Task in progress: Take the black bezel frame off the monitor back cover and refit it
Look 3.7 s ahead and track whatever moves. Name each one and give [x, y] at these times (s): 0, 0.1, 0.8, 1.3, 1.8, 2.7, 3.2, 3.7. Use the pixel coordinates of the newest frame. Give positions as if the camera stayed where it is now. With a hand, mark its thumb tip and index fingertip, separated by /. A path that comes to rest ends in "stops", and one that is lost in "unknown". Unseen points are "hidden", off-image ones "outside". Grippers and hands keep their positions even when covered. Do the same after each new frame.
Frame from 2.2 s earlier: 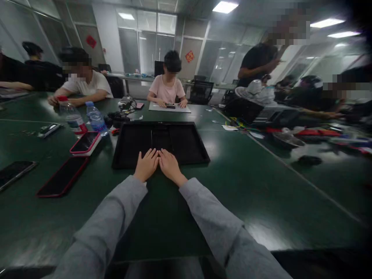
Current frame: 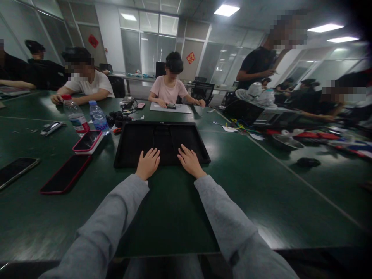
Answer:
left hand: [159, 158]/[162, 151] [159, 158]/[162, 151] [145, 151]/[147, 147] [122, 152]/[119, 147] [121, 151]/[118, 148] [118, 150]/[117, 148] [114, 150]/[111, 146] [114, 150]/[111, 147]
right hand: [178, 156]/[178, 149] [179, 156]/[178, 149] [181, 155]/[181, 146] [201, 153]/[204, 145] [207, 154]/[206, 147] [205, 155]/[206, 147] [198, 156]/[200, 147] [202, 152]/[204, 144]

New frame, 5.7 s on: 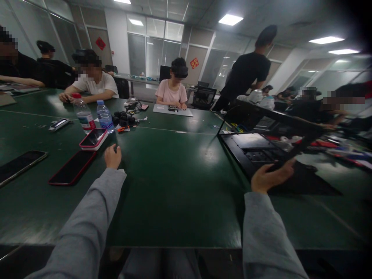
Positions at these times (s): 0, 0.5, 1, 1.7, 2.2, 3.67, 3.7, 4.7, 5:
black bezel frame: [267, 130] [199, 131] [162, 134] [161, 149] stops
right hand: [269, 167]/[291, 161] [233, 154]/[246, 144] [203, 150]/[206, 142] [201, 155]/[200, 152] stops

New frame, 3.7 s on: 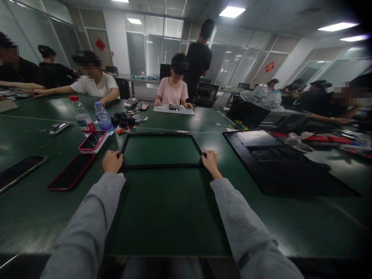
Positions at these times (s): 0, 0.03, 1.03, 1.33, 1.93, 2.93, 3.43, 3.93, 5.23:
black bezel frame: [161, 150] [161, 150] [161, 150] [161, 150] [161, 149] [161, 140] [164, 130] stops
left hand: [122, 154]/[120, 152] [122, 154]/[120, 152] [122, 154]/[120, 152] [122, 154]/[119, 152] [122, 154]/[120, 152] [119, 148]/[117, 142] [115, 146]/[109, 139] [113, 146]/[107, 138] [120, 147]/[113, 139]
right hand: [203, 155]/[202, 152] [203, 155]/[202, 152] [203, 155]/[202, 152] [203, 155]/[202, 152] [203, 155]/[202, 152] [205, 152]/[204, 149] [206, 150]/[206, 148] [210, 148]/[208, 148] [207, 149]/[207, 148]

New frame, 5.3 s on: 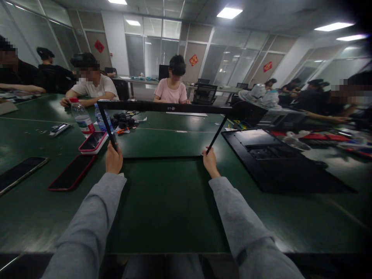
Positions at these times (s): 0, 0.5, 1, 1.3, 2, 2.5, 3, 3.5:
black bezel frame: [163, 133] [162, 131] [163, 134] [161, 146] stops
left hand: [120, 148]/[114, 140] [122, 152]/[113, 142] [121, 151]/[118, 144] [122, 154]/[122, 151] stops

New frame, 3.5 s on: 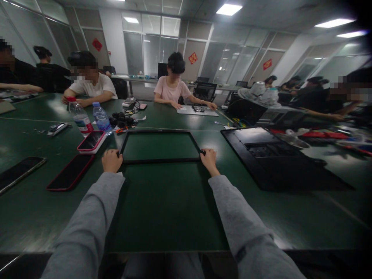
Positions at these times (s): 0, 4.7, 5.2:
black bezel frame: [160, 146] [162, 125] [160, 133]
black monitor back cover: [272, 154] [186, 144] [161, 146]
left hand: [121, 154]/[119, 151] [130, 153]/[126, 151] [130, 157]/[126, 154]
right hand: [202, 154]/[202, 150] [216, 161]/[219, 150] [216, 139]/[208, 141]

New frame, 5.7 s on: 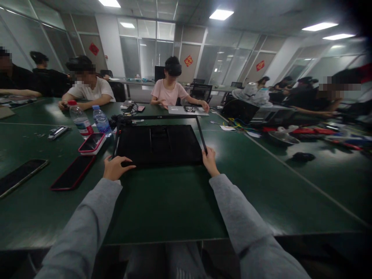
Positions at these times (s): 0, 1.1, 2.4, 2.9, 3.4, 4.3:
left hand: [133, 166]/[130, 162] [120, 157]/[114, 153] [119, 156]/[115, 153] [119, 155]/[112, 150] [148, 157]/[146, 148] [111, 151]/[111, 150]
right hand: [203, 150]/[202, 146] [200, 151]/[199, 148] [200, 152]/[199, 147] [200, 151]/[201, 145] [173, 153]/[172, 145] [198, 150]/[200, 145]

